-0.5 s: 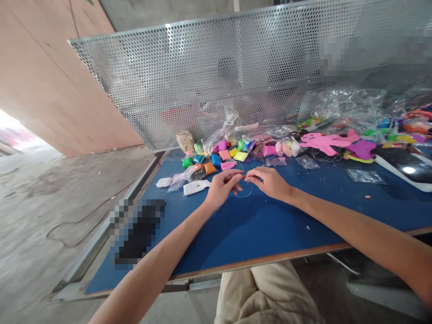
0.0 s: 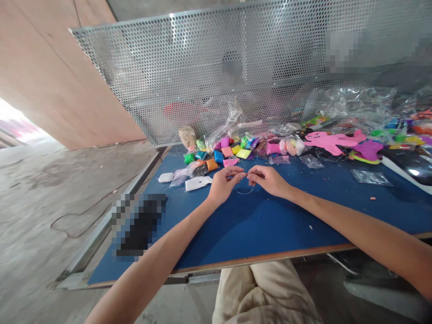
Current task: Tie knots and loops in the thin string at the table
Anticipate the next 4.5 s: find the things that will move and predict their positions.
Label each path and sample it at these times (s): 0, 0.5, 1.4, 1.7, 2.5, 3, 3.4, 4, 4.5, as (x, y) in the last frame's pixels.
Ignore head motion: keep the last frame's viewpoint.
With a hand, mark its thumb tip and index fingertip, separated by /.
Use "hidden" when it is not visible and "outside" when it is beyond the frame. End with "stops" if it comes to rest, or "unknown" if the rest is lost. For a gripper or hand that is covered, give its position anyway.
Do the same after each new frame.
thin pale string: (245, 185) (249, 178) (253, 179) (253, 176) (251, 179) (259, 177) (244, 183) (242, 176) (244, 178)
left hand: (245, 174)/(243, 171) (242, 178)/(242, 170) (245, 184)/(247, 174) (245, 178)/(247, 178) (244, 172)/(237, 183) (248, 180)/(250, 175) (242, 173)/(244, 175) (240, 170)/(240, 168) (246, 175)/(243, 178)
right hand: (248, 177)/(248, 179) (258, 173)/(259, 178) (261, 171)/(262, 176) (261, 172)/(262, 175) (260, 174)/(262, 179) (260, 163)/(259, 170) (251, 179)/(251, 184) (252, 178)/(250, 178) (253, 177)/(252, 177)

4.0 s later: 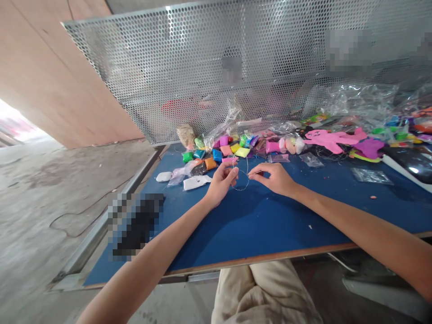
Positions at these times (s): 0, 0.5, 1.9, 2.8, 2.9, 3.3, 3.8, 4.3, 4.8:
thin pale string: (241, 176) (243, 177) (245, 175) (249, 177) (248, 177) (245, 186) stops
left hand: (238, 169)/(238, 167) (245, 175)/(241, 177) (244, 173)/(240, 169) (244, 174)/(242, 170) (241, 171)/(241, 168) (241, 170)/(239, 169) (242, 173)/(239, 172) (244, 176)/(241, 174) (246, 176)/(242, 175)
right hand: (251, 178)/(249, 177) (252, 176)/(251, 176) (246, 177)/(244, 179) (250, 173)/(247, 176) (251, 174)/(248, 176) (247, 180)/(245, 182) (249, 180)/(244, 185) (248, 184)/(246, 184) (247, 184)/(249, 187)

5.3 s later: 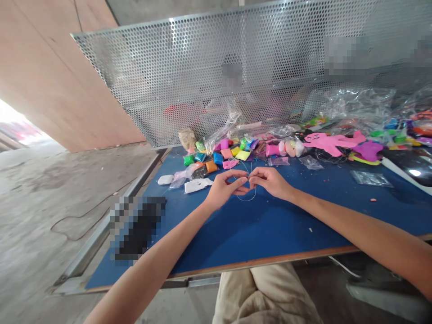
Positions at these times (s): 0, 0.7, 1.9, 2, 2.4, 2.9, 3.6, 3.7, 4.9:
thin pale string: (247, 189) (246, 189) (242, 175) (242, 174) (248, 176) (250, 173) (248, 180) stops
left hand: (248, 180)/(247, 175) (247, 181)/(246, 176) (234, 166)/(238, 179) (229, 164)/(236, 175) (237, 170)/(246, 169) (244, 175)/(247, 173) (246, 177)/(247, 174) (247, 178)/(248, 175) (245, 177)/(244, 180)
right hand: (250, 180)/(250, 182) (249, 181)/(249, 184) (260, 171)/(255, 163) (259, 172)/(252, 168) (256, 167)/(246, 164) (254, 171)/(251, 171) (252, 177)/(251, 177) (254, 176)/(251, 176) (254, 179)/(249, 163)

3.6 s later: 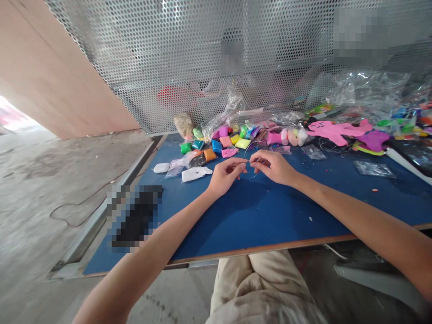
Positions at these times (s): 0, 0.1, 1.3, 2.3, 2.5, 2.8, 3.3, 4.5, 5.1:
thin pale string: (248, 168) (248, 169) (249, 167) (245, 159) (245, 160) (246, 167) (247, 167) (246, 165) (246, 168)
left hand: (246, 166)/(247, 163) (247, 166)/(248, 164) (245, 165)/(243, 168) (236, 165)/(231, 165) (243, 170)/(242, 162) (242, 170)/(244, 167) (243, 175)/(245, 168) (244, 170)/(244, 171) (246, 174)/(248, 177)
right hand: (253, 166)/(251, 165) (254, 165)/(251, 165) (254, 167)/(249, 151) (258, 159)/(255, 162) (254, 163)/(251, 164) (253, 165)/(250, 167) (255, 165)/(253, 167) (255, 168)/(255, 166) (256, 172)/(251, 170)

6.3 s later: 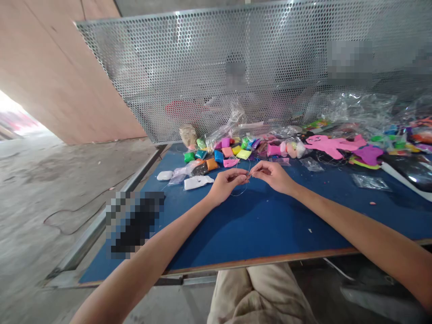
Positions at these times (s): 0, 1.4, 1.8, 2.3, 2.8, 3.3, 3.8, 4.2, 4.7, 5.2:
thin pale string: (243, 184) (248, 187) (247, 185) (245, 186) (245, 185) (247, 181) (249, 179) (248, 179) (255, 185) (260, 189)
left hand: (247, 178)/(248, 174) (249, 177)/(245, 173) (247, 175)/(244, 174) (245, 172)/(245, 173) (247, 174)/(247, 175) (250, 176)/(250, 176) (245, 171)/(245, 171) (244, 170)/(244, 169) (252, 191)/(251, 188) (250, 188)/(249, 193)
right hand: (253, 174)/(251, 174) (252, 174)/(250, 163) (249, 178)/(245, 177) (248, 178)/(247, 185) (249, 180)/(247, 186) (248, 179)/(249, 185) (251, 173)/(245, 169) (252, 172)/(246, 169) (258, 177)/(249, 175) (257, 184)/(249, 175)

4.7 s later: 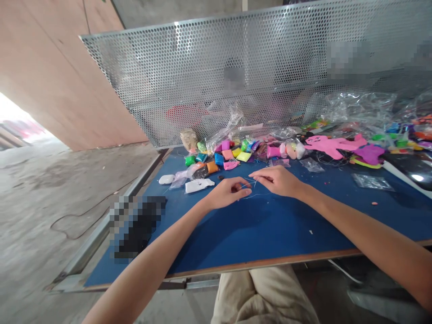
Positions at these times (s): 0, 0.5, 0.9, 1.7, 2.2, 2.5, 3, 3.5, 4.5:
thin pale string: (254, 187) (260, 192) (260, 198) (261, 203) (259, 201) (257, 199) (254, 191) (250, 187) (249, 183)
left hand: (252, 194)/(251, 190) (250, 191)/(249, 195) (254, 201)/(250, 202) (252, 200)/(249, 201) (250, 195)/(250, 199) (250, 193)/(249, 196) (250, 190)/(249, 193) (246, 187)/(249, 187) (244, 182)/(246, 182)
right hand: (257, 179)/(249, 178) (257, 186)/(249, 177) (252, 194)/(252, 193) (252, 196)/(251, 193) (253, 194)/(252, 193) (254, 192)/(252, 193) (260, 195)/(251, 188) (254, 187)/(250, 186) (254, 180)/(249, 181)

